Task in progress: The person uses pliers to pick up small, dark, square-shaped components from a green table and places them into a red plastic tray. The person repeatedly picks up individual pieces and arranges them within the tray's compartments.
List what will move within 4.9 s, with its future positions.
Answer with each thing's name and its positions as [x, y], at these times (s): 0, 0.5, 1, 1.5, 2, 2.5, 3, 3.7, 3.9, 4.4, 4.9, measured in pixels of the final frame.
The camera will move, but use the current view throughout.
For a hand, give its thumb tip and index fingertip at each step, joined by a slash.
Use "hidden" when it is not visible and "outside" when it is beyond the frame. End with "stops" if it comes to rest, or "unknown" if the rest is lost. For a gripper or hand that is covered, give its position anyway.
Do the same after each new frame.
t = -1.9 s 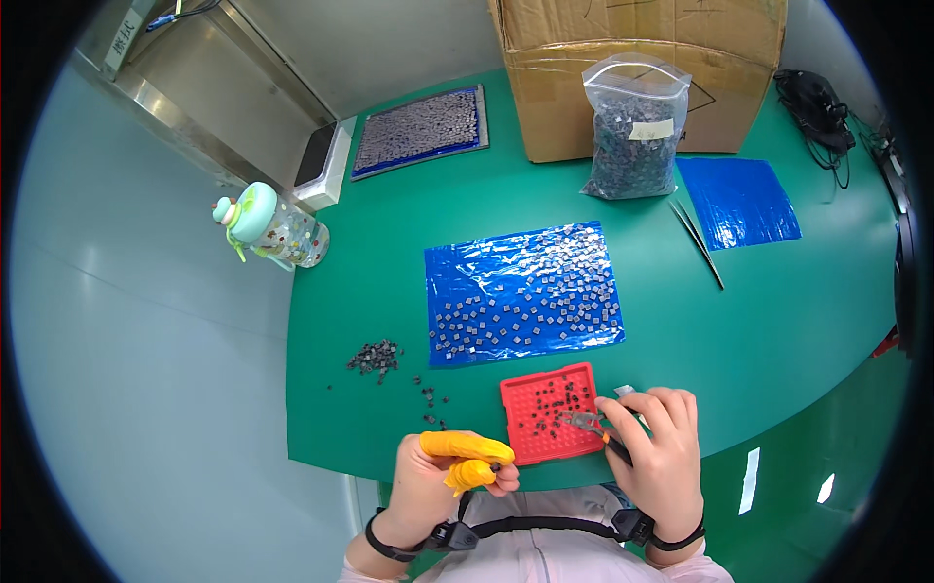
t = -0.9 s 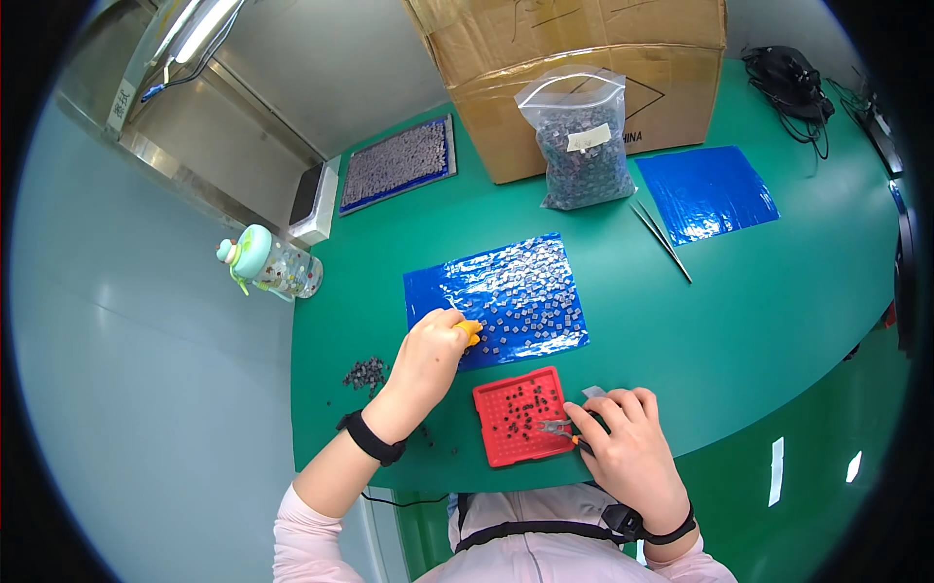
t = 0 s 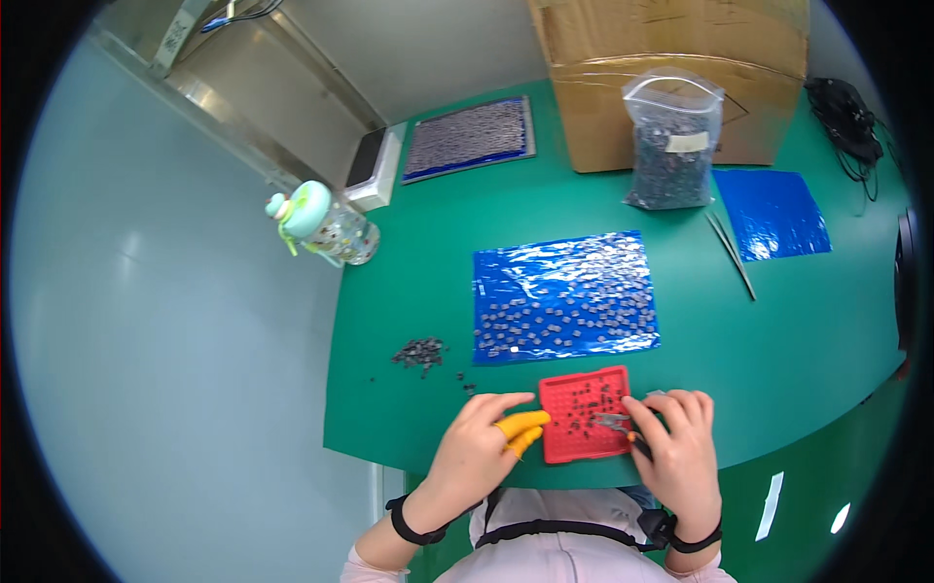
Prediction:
black and orange pliers: [630, 429] [620, 433] [617, 453] [611, 477] [609, 482] [602, 489] [604, 492] [599, 480] [600, 476] [625, 429] [638, 419]
small dark square component: hidden hidden hidden [560, 469] [561, 474] [551, 484] [557, 487] [551, 472] [553, 470] [540, 450] hidden
left hand: [522, 433]/[534, 414] [419, 381]/[415, 368] [506, 449]/[499, 425] [550, 470]/[544, 440] [557, 479]/[558, 454] [548, 489]/[554, 477] [548, 487]/[544, 467] [539, 480]/[534, 453] [544, 476]/[539, 453] [531, 450]/[536, 431] [556, 340]/[552, 325]
right hand: [637, 441]/[633, 404] [628, 445]/[621, 407] [618, 461]/[608, 420] [613, 481]/[601, 442] [613, 485]/[604, 453] [604, 488]/[594, 460] [603, 492]/[591, 462] [597, 485]/[586, 449] [599, 482]/[588, 446] [635, 441]/[629, 403] [644, 430]/[643, 397]

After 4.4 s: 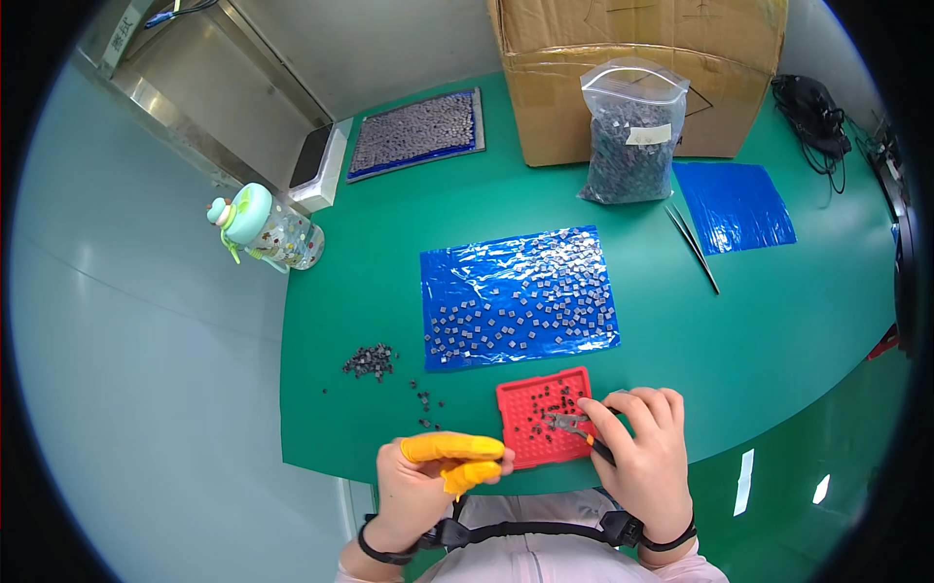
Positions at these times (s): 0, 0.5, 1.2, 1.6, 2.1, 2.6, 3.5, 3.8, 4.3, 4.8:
black and orange pliers: [588, 431] [601, 418] [613, 414] [625, 415] [633, 414] [625, 415] [561, 469] [564, 479] [566, 480] [572, 475]
small dark square component: hidden hidden hidden hidden hidden hidden [486, 463] [510, 476] [512, 476] [519, 470]
left hand: [492, 461]/[494, 442] [509, 343]/[505, 328] [501, 344]/[510, 323] [397, 362]/[404, 340] [369, 383]/[362, 377] [376, 385]/[371, 370] [482, 470]/[451, 450] [503, 482]/[460, 452] [508, 486]/[485, 456] [519, 481]/[508, 444]
right hand: [599, 442]/[591, 406] [608, 429]/[605, 397] [611, 424]/[614, 392] [627, 422]/[627, 392] [637, 420]/[633, 389] [629, 421]/[622, 392] [560, 468]/[541, 436] [562, 479]/[547, 444] [563, 481]/[549, 444] [572, 477]/[561, 447]

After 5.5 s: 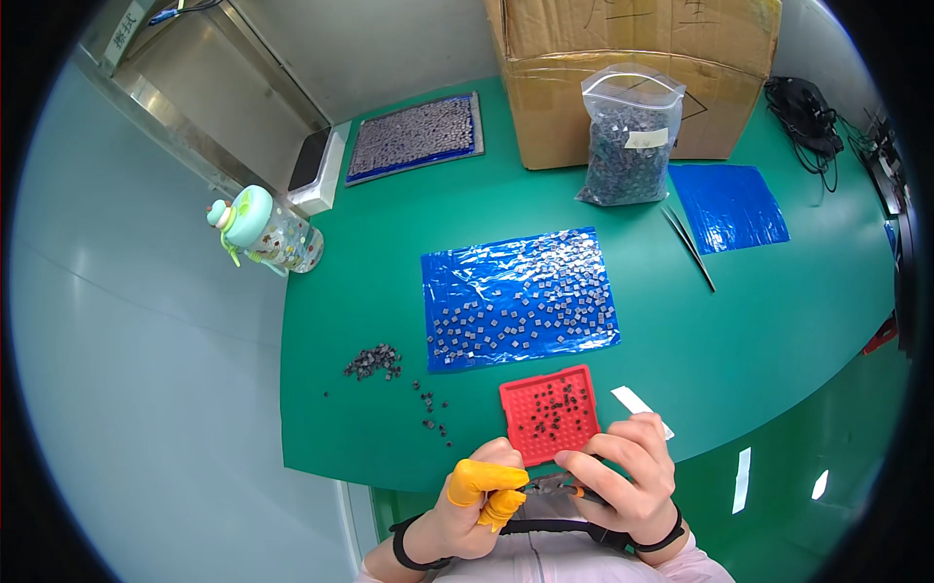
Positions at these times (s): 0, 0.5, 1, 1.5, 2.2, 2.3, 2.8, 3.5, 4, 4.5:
black and orange pliers: [576, 487] [583, 502] [580, 500] [580, 497] [575, 503] [576, 505] [580, 507] [582, 503] [580, 502] [600, 453]
small dark square component: [525, 488] [527, 508] [521, 503] [524, 500] [526, 505] [527, 508] [524, 515] [527, 507] [528, 504] [503, 502]
left hand: [514, 494]/[526, 475] [525, 509]/[529, 493] [513, 496]/[521, 495] [516, 503]/[522, 496] [509, 504]/[514, 490] [512, 512]/[517, 495] [517, 520]/[527, 506] [521, 506]/[530, 491] [513, 501]/[512, 489] [505, 478]/[493, 487]
right hand: [572, 485]/[559, 459] [581, 500]/[568, 478] [589, 486]/[565, 476] [578, 487]/[568, 470] [571, 505]/[554, 473] [572, 506]/[556, 476] [580, 501]/[566, 480] [572, 501]/[565, 472] [569, 502]/[564, 472] [601, 465]/[595, 424]

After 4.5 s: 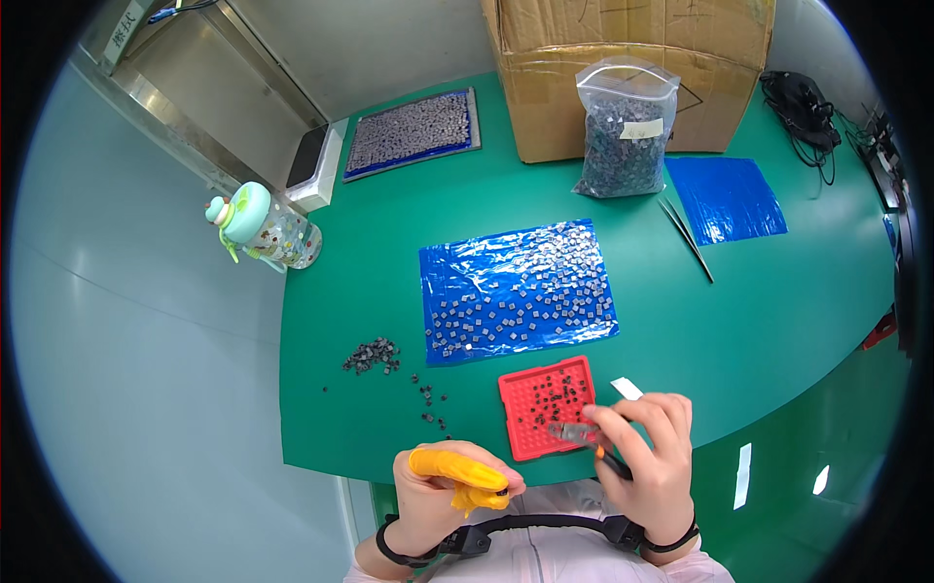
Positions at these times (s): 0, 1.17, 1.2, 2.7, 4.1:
black and orange pliers: [598, 443] [687, 357] stops
flat metal blade: [628, 389] [636, 402] [635, 402] [564, 484] [579, 479]
left hand: [503, 469]/[492, 478] [500, 490]/[481, 464] [495, 491]/[478, 468] [513, 497]/[510, 479] [525, 489]/[523, 483]
right hand: [600, 456]/[593, 414] [640, 416]/[654, 385] [637, 422]/[649, 393] [570, 483]/[582, 475] [577, 478]/[574, 473]

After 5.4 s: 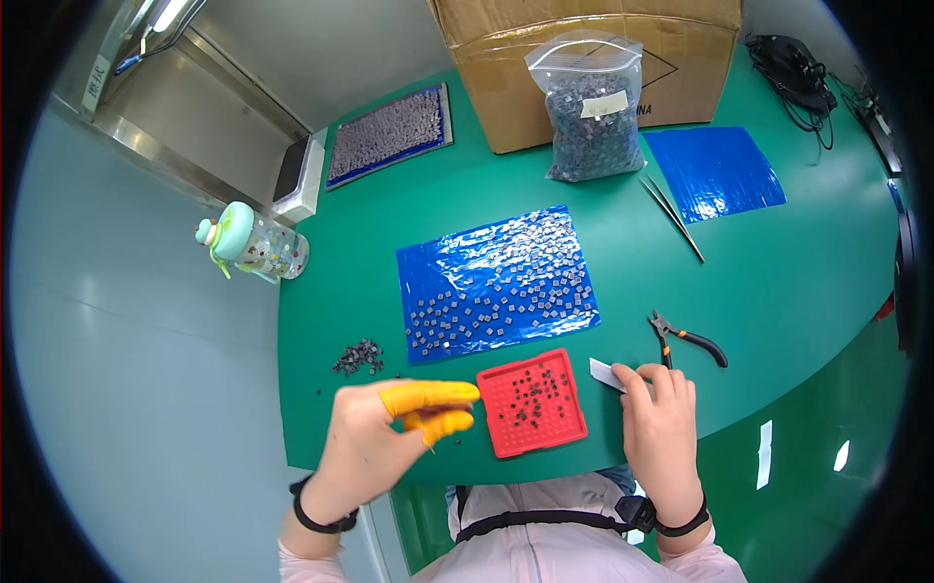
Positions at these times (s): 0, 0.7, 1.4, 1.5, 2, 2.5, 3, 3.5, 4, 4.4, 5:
black and orange pliers: [679, 341] [665, 343] [686, 343] [686, 344] [689, 347] [708, 366] [496, 478] [483, 462] [499, 468] [508, 471] [500, 485]
small dark square component: hidden hidden hidden hidden hidden hidden [451, 464] [450, 449] [457, 455] [471, 458] [471, 475]
left hand: [462, 418]/[467, 389] [454, 295]/[461, 279] [361, 354]/[362, 337] [347, 385]/[347, 370] [381, 373]/[372, 365] [393, 429]/[393, 413] [447, 470]/[438, 446] [445, 455]/[432, 434] [461, 466]/[447, 443] [458, 464]/[460, 446] [468, 476]/[461, 460]
right hand: [631, 402]/[623, 369] [657, 377]/[671, 342] [689, 362]/[702, 332] [695, 356]/[704, 330] [694, 375]/[708, 339] [706, 378]/[704, 344] [513, 481]/[489, 442] [502, 474]/[479, 429] [514, 477]/[493, 439] [527, 478]/[502, 444] [508, 489]/[488, 452]

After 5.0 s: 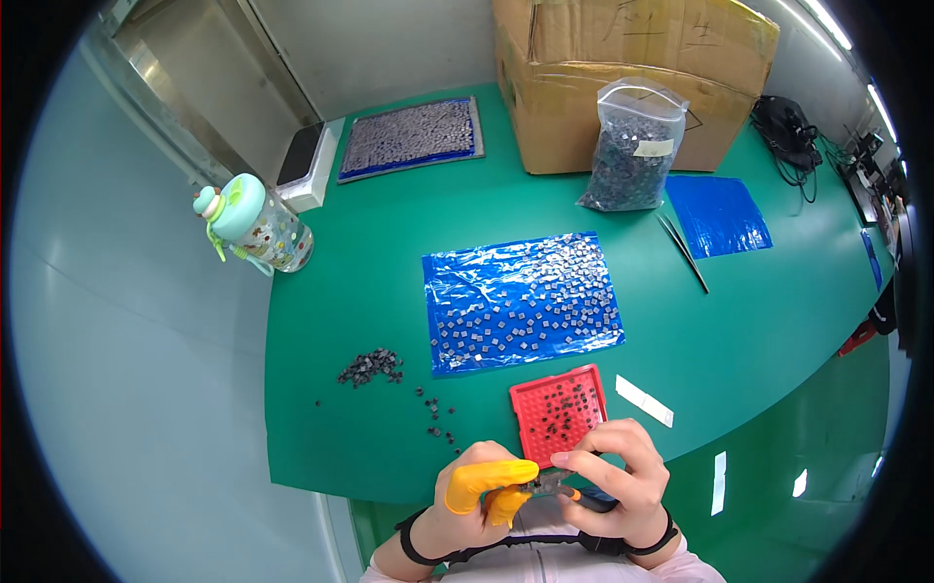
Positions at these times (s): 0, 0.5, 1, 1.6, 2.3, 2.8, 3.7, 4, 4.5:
left hand: [522, 487]/[527, 469] [502, 499]/[511, 481] [509, 483]/[508, 460] [521, 497]/[514, 482] [512, 494]/[516, 477] [530, 502]/[516, 464] [527, 497]/[523, 476] stops
right hand: [560, 497]/[554, 459] [552, 501]/[550, 466] [558, 498]/[557, 459] [567, 494]/[559, 465] [564, 502]/[561, 471] [566, 499]/[566, 463] [568, 501]/[566, 468] [570, 501]/[565, 470] [575, 502]/[574, 466]

